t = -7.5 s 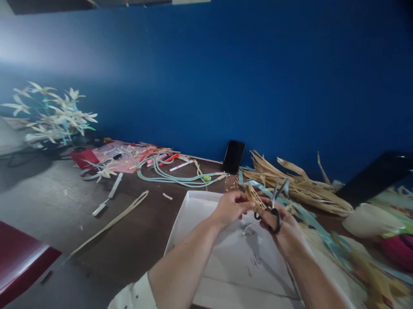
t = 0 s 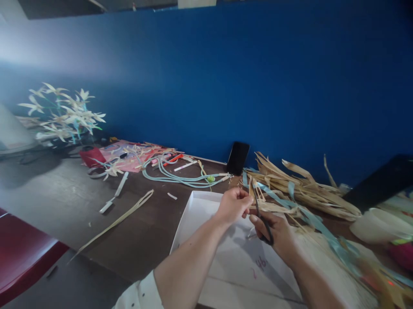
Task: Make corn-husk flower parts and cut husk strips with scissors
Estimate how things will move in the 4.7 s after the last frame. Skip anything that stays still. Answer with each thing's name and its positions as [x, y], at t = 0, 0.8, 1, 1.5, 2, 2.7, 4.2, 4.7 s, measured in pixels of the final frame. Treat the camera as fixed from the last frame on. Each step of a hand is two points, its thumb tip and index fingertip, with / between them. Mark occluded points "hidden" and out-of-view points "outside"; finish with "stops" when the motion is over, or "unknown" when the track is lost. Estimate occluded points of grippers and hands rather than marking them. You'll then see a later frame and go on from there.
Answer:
black-handled scissors: [260, 217] [261, 215] [261, 216] [262, 218] [263, 218] [266, 217] [267, 217] [268, 215]
small fringed corn-husk piece: [252, 190] [252, 188] [252, 187] [254, 189] [255, 190] [256, 191] [257, 192] [259, 194]
right hand: [250, 218]/[245, 213] [252, 216]/[246, 212] [251, 218]/[246, 212] [253, 217]/[247, 210] [253, 216]/[247, 210] [255, 214]/[248, 211] [255, 213]/[263, 227] [257, 212]/[264, 228]

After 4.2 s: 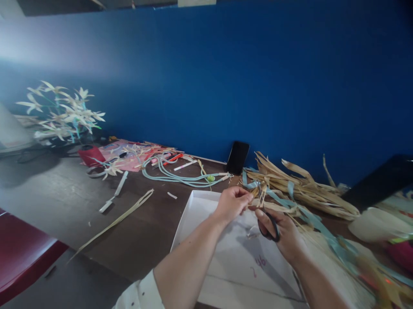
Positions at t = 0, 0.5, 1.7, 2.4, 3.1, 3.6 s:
black-handled scissors: [267, 216] [268, 214] [259, 219] stops
right hand: [255, 212]/[262, 227] [257, 212]/[264, 227] [249, 218]/[245, 211] stops

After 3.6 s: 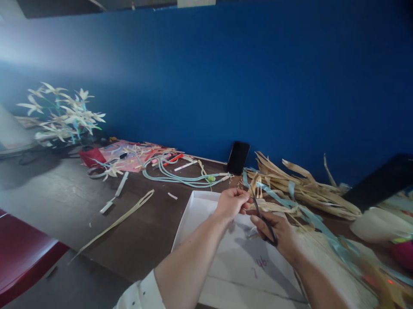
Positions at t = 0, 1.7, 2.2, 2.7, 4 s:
small fringed corn-husk piece: [254, 185] [251, 187] [250, 187] [247, 187] [244, 190]
left hand: [252, 193]/[249, 197] [249, 193]/[247, 197] [249, 192]/[248, 197] [245, 190]/[243, 193] [242, 187]/[240, 190]

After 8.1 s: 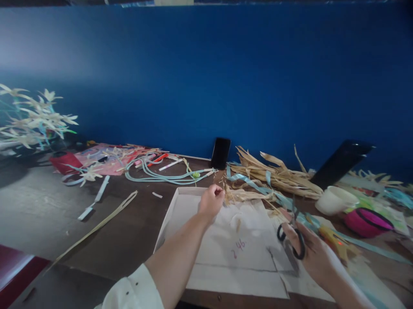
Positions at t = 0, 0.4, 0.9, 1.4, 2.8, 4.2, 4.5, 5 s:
black-handled scissors: [292, 232] [301, 246] [322, 254] [264, 176] [243, 198] [268, 186] [277, 181] [242, 197]
small fringed corn-husk piece: [226, 192] [229, 197] [228, 204] hidden [226, 199] [226, 202] [226, 201] [229, 197]
white cardboard box lid marked 246: [220, 233] [220, 233] [217, 246] hidden [219, 241] stops
left hand: [223, 191]/[223, 193] [224, 195]/[224, 197] [225, 200]/[224, 203] unknown
right hand: [284, 227]/[281, 222] [291, 245]/[288, 239] [309, 246]/[298, 227] [256, 170]/[251, 166] [248, 200]/[240, 187] [257, 182]/[266, 174] [263, 177]/[267, 172] [231, 199]/[232, 185]

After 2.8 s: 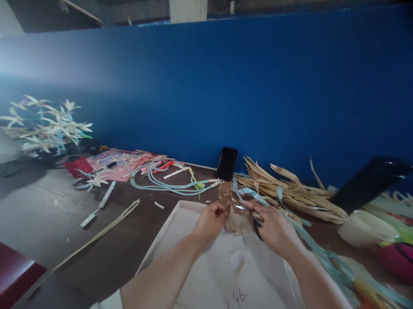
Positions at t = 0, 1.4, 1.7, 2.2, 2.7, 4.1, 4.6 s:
black-handled scissors: [250, 216] [280, 205] [290, 202] [249, 217] [254, 212] [237, 229] [237, 227]
small fringed corn-husk piece: [230, 216] [231, 220] [231, 218] [233, 215] [241, 214] [217, 188] [221, 192]
left hand: [226, 213]/[225, 215] [228, 215]/[227, 217] [227, 213]/[226, 215] [229, 208]/[227, 212] [243, 221]/[237, 220] [219, 195]/[216, 195] [224, 199]/[221, 200]
right hand: [256, 220]/[247, 204] [266, 199]/[277, 190] [273, 195]/[278, 189] [236, 218]/[238, 201] [240, 214]/[242, 204] [226, 230]/[222, 221] [225, 228]/[221, 221]

